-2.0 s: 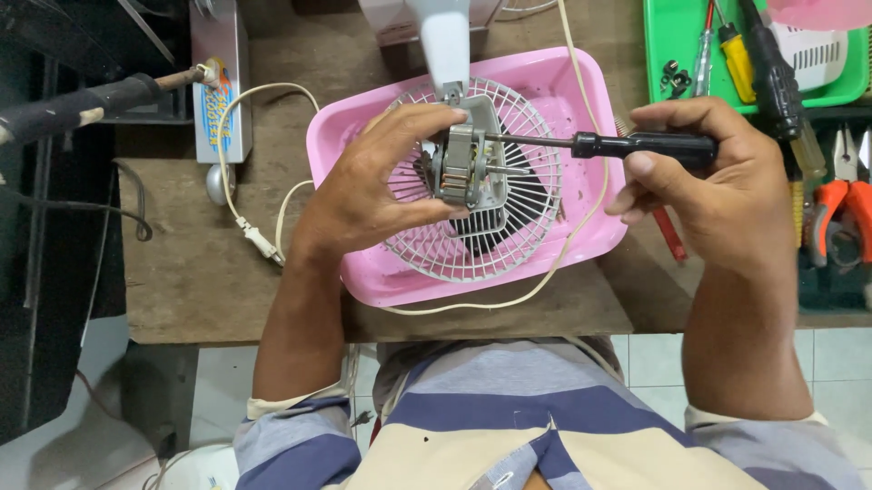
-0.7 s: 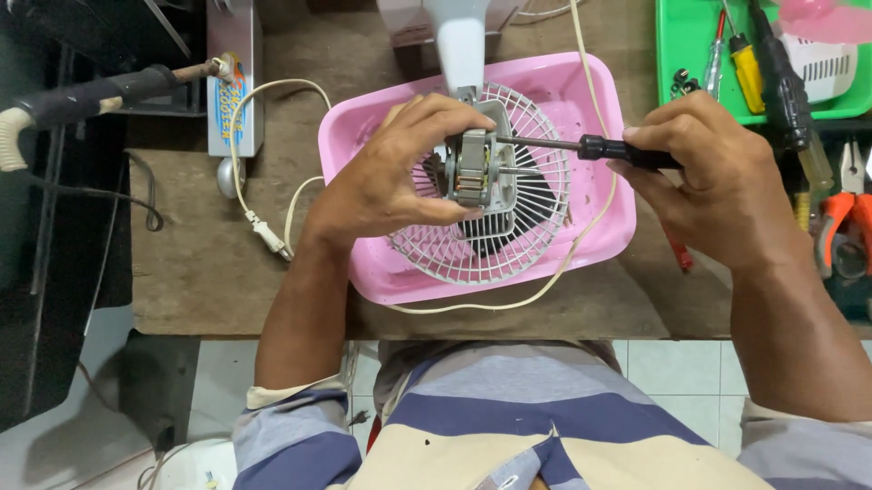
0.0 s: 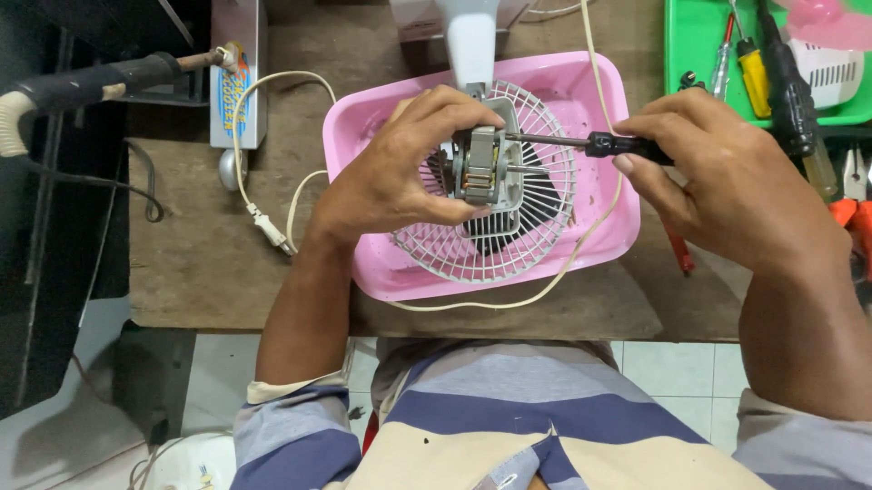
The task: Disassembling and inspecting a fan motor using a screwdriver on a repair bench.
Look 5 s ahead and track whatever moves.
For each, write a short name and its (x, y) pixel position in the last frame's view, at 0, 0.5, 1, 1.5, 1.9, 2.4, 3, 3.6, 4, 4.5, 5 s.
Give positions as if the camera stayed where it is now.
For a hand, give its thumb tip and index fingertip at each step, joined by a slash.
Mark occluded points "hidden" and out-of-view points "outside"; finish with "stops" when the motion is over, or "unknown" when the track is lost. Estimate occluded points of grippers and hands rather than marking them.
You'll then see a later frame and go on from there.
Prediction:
black-handled screwdriver: (614, 144) (618, 141) (614, 146) (616, 148) (618, 153) (619, 155) (636, 194) (604, 227) stops
left hand: (490, 217)/(501, 126) (490, 216)/(501, 124) (484, 212)/(452, 141) (481, 206)/(459, 133) stops
right hand: (620, 165)/(620, 120) (620, 153)/(633, 127) (617, 164)/(627, 124) (622, 169)/(629, 134) (618, 166)/(632, 141) (613, 160)/(631, 141) (632, 209)/(642, 176) (603, 244)/(606, 208) (611, 233)/(598, 221) (618, 228)/(607, 241) (611, 217)/(617, 268)

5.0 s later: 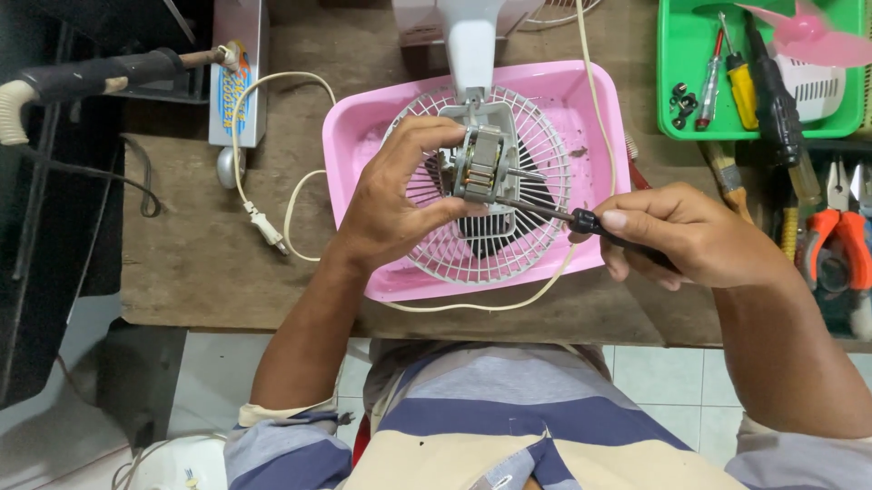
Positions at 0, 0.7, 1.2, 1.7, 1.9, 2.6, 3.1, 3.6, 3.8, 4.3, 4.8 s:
right hand: (606, 219)/(611, 269) (599, 224)/(622, 264) (592, 233)/(591, 203) (589, 238)/(602, 203) (582, 239)/(599, 212) (580, 238)/(593, 210) (573, 241)/(583, 201) (574, 233)/(583, 199) (574, 232)/(584, 202) (575, 236)/(582, 198) (569, 222)/(588, 197)

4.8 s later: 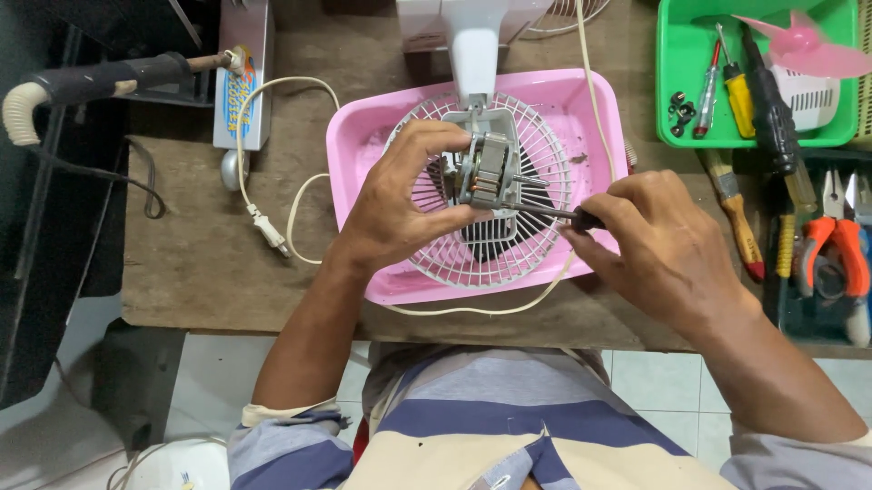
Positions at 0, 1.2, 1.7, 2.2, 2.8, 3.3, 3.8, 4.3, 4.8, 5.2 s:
black-handled screwdriver: (591, 220) (613, 208) (569, 189) (571, 188) (577, 184) (589, 179) (570, 184) (604, 197) (596, 202) (597, 202)
left hand: (483, 212)/(466, 141) (482, 216)/(467, 118) (479, 227)/(481, 130) (472, 226)/(484, 128) (470, 222)/(472, 132) (485, 239)/(472, 145) (513, 216)/(481, 144) (511, 219)/(489, 143) stops
right hand: (570, 227)/(590, 202) (567, 215)/(584, 173) (529, 194)/(541, 185) (531, 195)/(548, 190) (534, 199)/(538, 178) (580, 197)/(577, 171) (562, 203)/(554, 172) (601, 213)/(597, 186) (593, 218)/(588, 194) (595, 217)/(586, 191)

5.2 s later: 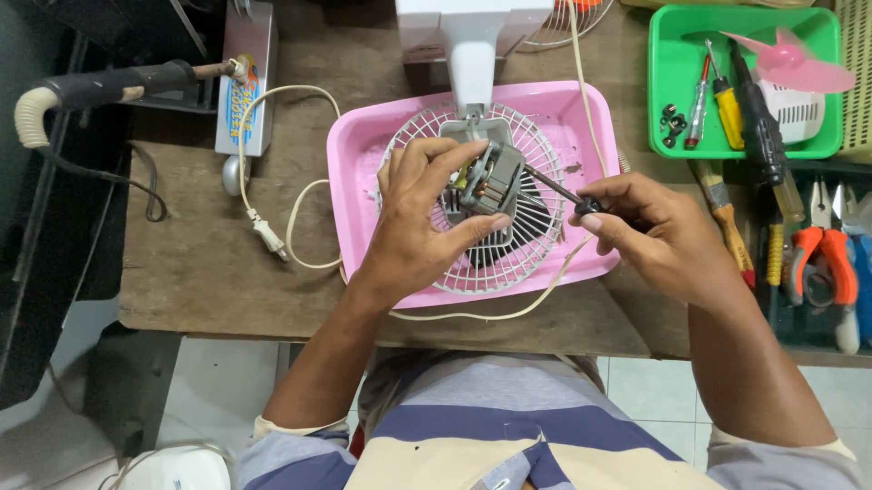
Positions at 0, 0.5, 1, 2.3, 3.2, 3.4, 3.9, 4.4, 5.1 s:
black-handled screwdriver: (590, 208) (589, 206) (594, 205) (589, 201) (590, 202) (588, 204) (616, 202) (579, 205) (582, 204)
left hand: (506, 222)/(485, 147) (507, 226)/(488, 149) (506, 226)/(487, 150) (503, 226)/(483, 148) (502, 226)/(482, 146) (501, 226)/(483, 146) (502, 226)/(483, 145) (504, 229)/(485, 147) (494, 239)/(483, 141)
right hand: (588, 223)/(580, 198) (595, 211)/(577, 198) (580, 222)/(600, 203) (578, 215)/(586, 194) (577, 212)/(587, 192) (568, 217)/(596, 193) (582, 211)/(612, 180) (534, 207)/(540, 211) (539, 207)/(543, 210)

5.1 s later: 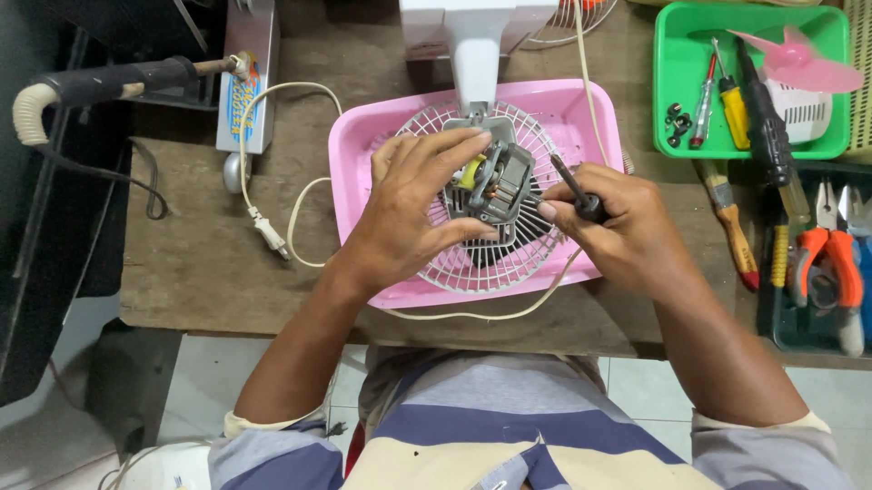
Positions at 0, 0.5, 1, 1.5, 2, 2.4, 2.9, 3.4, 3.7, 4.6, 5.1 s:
black-handled screwdriver: (587, 204) (596, 204) (585, 257) (573, 259) (574, 256) (575, 251) stops
left hand: (498, 238)/(488, 140) (491, 231)/(463, 187) (495, 223)/(479, 197) (501, 222)/(480, 197) (502, 222)/(475, 199) (501, 220)/(472, 202) (503, 222)/(468, 205) (499, 222)/(466, 206) (494, 223)/(461, 208) (481, 224)/(450, 204) (479, 224)/(451, 205)
right hand: (544, 207)/(547, 210) (567, 218)/(575, 188) (585, 273)/(575, 238) (570, 270)/(557, 240) (572, 266)/(554, 236) (574, 263)/(565, 227) (571, 257)/(576, 230) (567, 260)/(579, 228) (567, 254)/(575, 231) stops

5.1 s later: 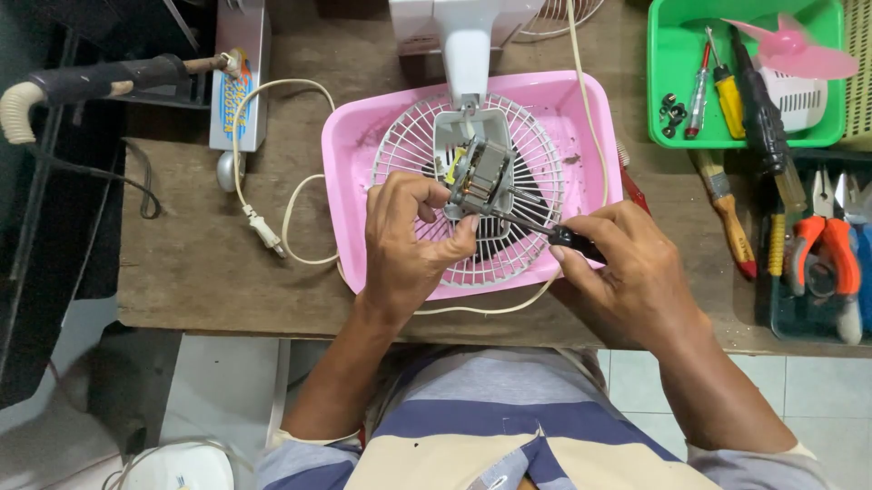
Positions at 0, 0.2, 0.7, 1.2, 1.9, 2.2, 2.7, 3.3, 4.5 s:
black-handled screwdriver: (565, 238) (568, 238) (581, 233) (570, 205) (589, 203) (597, 204) (642, 208) (717, 186) (674, 161)
motor rotor with shaft and end bracket: (501, 184) (503, 183) (502, 181) (503, 185) (507, 184) (512, 185) (550, 187) (631, 159) (597, 144)
right hand: (557, 246)/(564, 224) (559, 243)/(569, 223) (569, 236)/(584, 218) (525, 196)/(531, 196) (540, 195)/(541, 198) (547, 196)/(548, 202) (590, 202)/(591, 208) (669, 175)/(670, 185) (634, 159)/(636, 168)

